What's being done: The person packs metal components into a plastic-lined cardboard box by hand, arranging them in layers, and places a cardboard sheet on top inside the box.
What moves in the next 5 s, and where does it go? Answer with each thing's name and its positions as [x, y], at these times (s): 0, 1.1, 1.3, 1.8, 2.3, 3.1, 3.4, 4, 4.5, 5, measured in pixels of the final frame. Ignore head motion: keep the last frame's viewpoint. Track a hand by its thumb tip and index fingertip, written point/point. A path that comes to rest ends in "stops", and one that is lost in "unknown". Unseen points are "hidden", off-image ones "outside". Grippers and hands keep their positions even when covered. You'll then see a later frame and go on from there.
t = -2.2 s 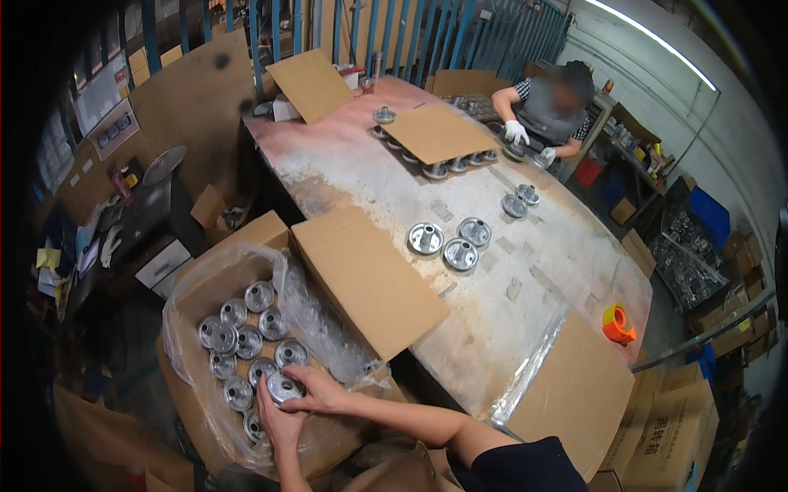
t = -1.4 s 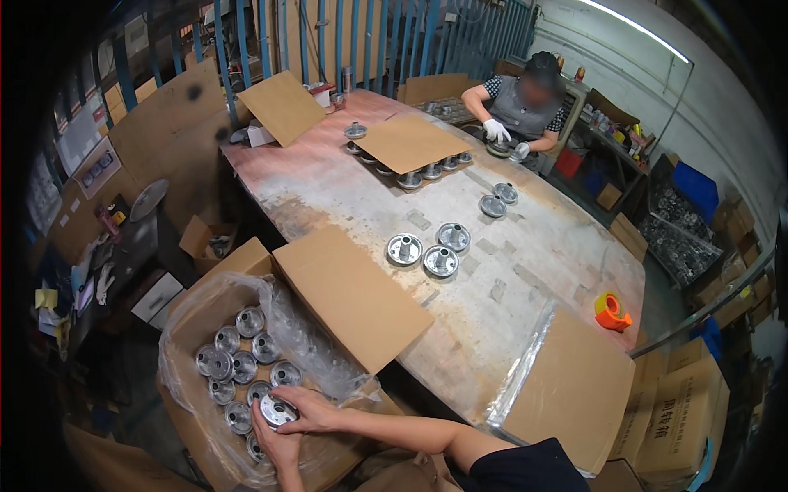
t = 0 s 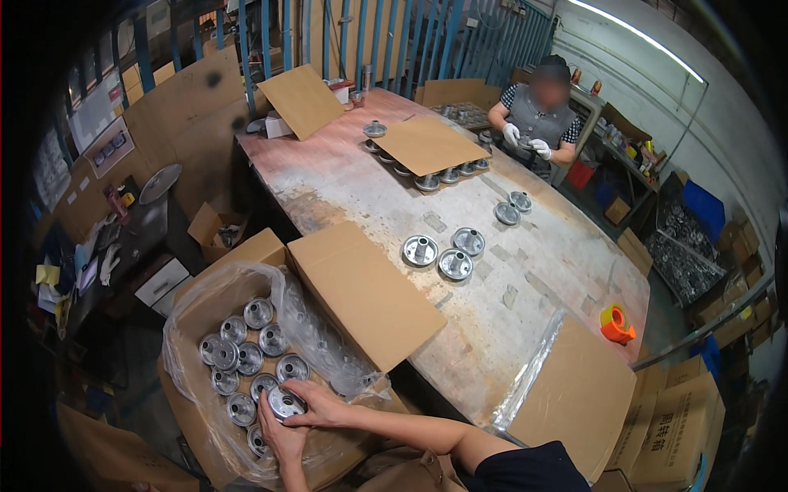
round silver metal component: hidden [287, 401] [287, 404] [293, 402] [292, 401] [284, 379] [248, 334] stops

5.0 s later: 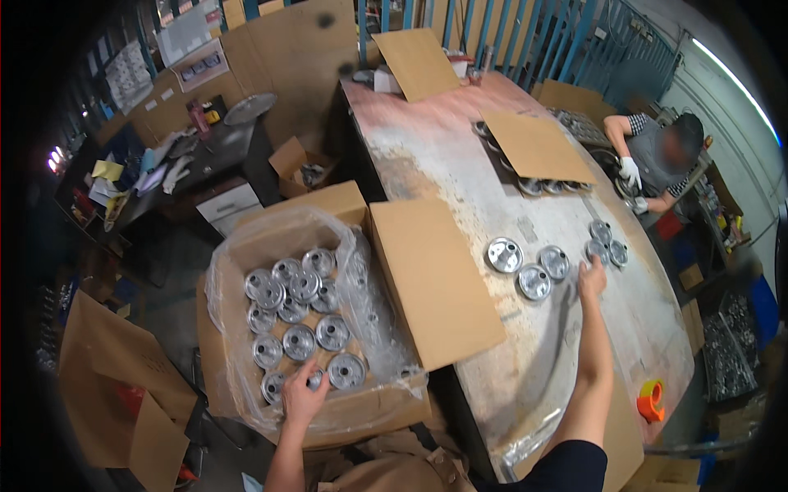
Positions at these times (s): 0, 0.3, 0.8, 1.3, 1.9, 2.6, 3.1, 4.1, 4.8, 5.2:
round silver metal component: [596, 252] [588, 246] [594, 256] [585, 281] [563, 311] stops
round silver metal component: [617, 252] [612, 246] [618, 253] [607, 271] [594, 312] stops
round silver metal component: [601, 232] [601, 232] [600, 231] [586, 251] [577, 281] stops
clear plastic box liner: [308, 325] [308, 325] [308, 325] [308, 325] [308, 325] [308, 325] [308, 325] [313, 325] [318, 313] [325, 316]
left hand: [325, 376]/[313, 360] [315, 377]/[308, 364] [307, 379]/[300, 365] [314, 375]/[305, 359] [317, 368]/[306, 350] [327, 373]/[321, 358] [322, 375]/[318, 362] [321, 375]/[317, 362] [323, 371]/[321, 360] [325, 370]/[323, 358]
right hand: [582, 260]/[592, 253] [592, 245]/[600, 240] [591, 239]/[602, 240] [578, 262]/[586, 264] [560, 307]/[575, 298] [335, 381]/[346, 367] [330, 385]/[349, 380] [430, 342]/[445, 319] [349, 310]/[348, 301] [443, 267]/[444, 260]

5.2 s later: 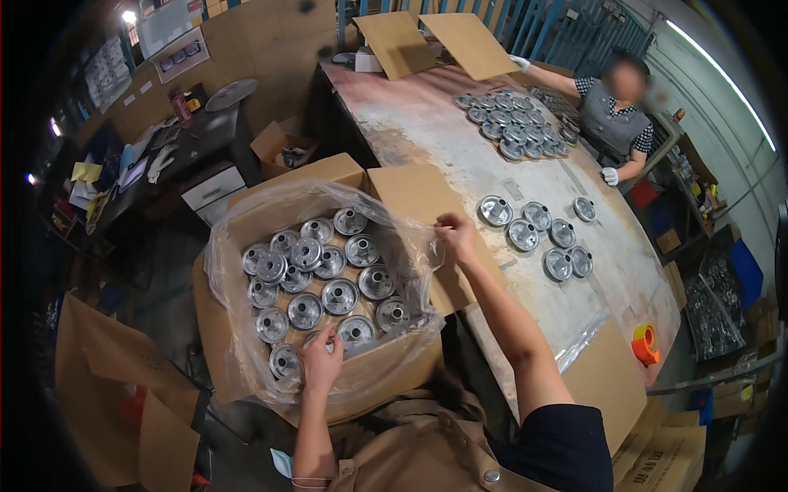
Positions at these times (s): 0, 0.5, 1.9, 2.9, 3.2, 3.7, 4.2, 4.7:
round silver metal component: [495, 212] [486, 211] [314, 332] [303, 236] [337, 230] [340, 237] stops
round silver metal component: [522, 235] [522, 235] [522, 235] [522, 235] [522, 235] [522, 235] [516, 233] [512, 221]
clear plastic box liner: [323, 293] [311, 298] [311, 298] [295, 292] [305, 291] [309, 285] [309, 289] [302, 289]
left hand: [336, 337]/[332, 326] [331, 341]/[326, 330] [303, 335]/[307, 331] [424, 273]/[417, 261] [425, 301]/[407, 279] [425, 306]/[409, 281] [419, 305]/[406, 280] [410, 295]/[391, 273]
right hand: [437, 228]/[437, 221] [486, 207]/[494, 193] [346, 347]/[320, 331] [325, 246]/[333, 226] [340, 251]/[342, 233] [349, 252]/[346, 234] [514, 224]/[526, 213] [512, 218]/[521, 214]

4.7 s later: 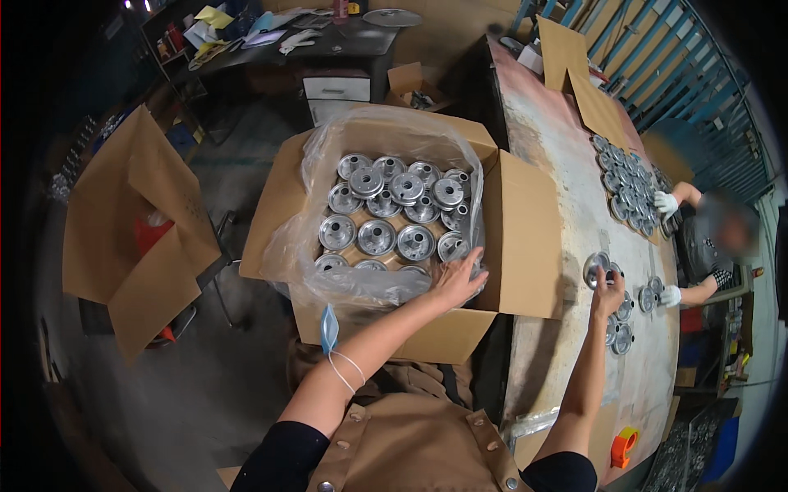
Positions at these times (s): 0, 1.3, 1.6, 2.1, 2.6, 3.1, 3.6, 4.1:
round silver metal component: [598, 271] [369, 208] [361, 208] [360, 211] stops
round silver metal component: [611, 331] [611, 331] [611, 331] [611, 331] [611, 331] [611, 331] [607, 329] [565, 257]
left hand: [486, 277]/[480, 248] [379, 232]/[360, 188] [370, 229]/[351, 190] [367, 229]/[350, 193] [427, 257]/[407, 238] [498, 278]/[498, 254] [499, 318]/[511, 281] [501, 317]/[509, 282]
right hand: [598, 268]/[607, 270] [415, 276]/[424, 263] [410, 283]/[419, 272] [409, 283]/[417, 272] [415, 284]/[424, 279] [497, 310]/[499, 297] [598, 331]/[619, 318] [569, 272]/[581, 253]

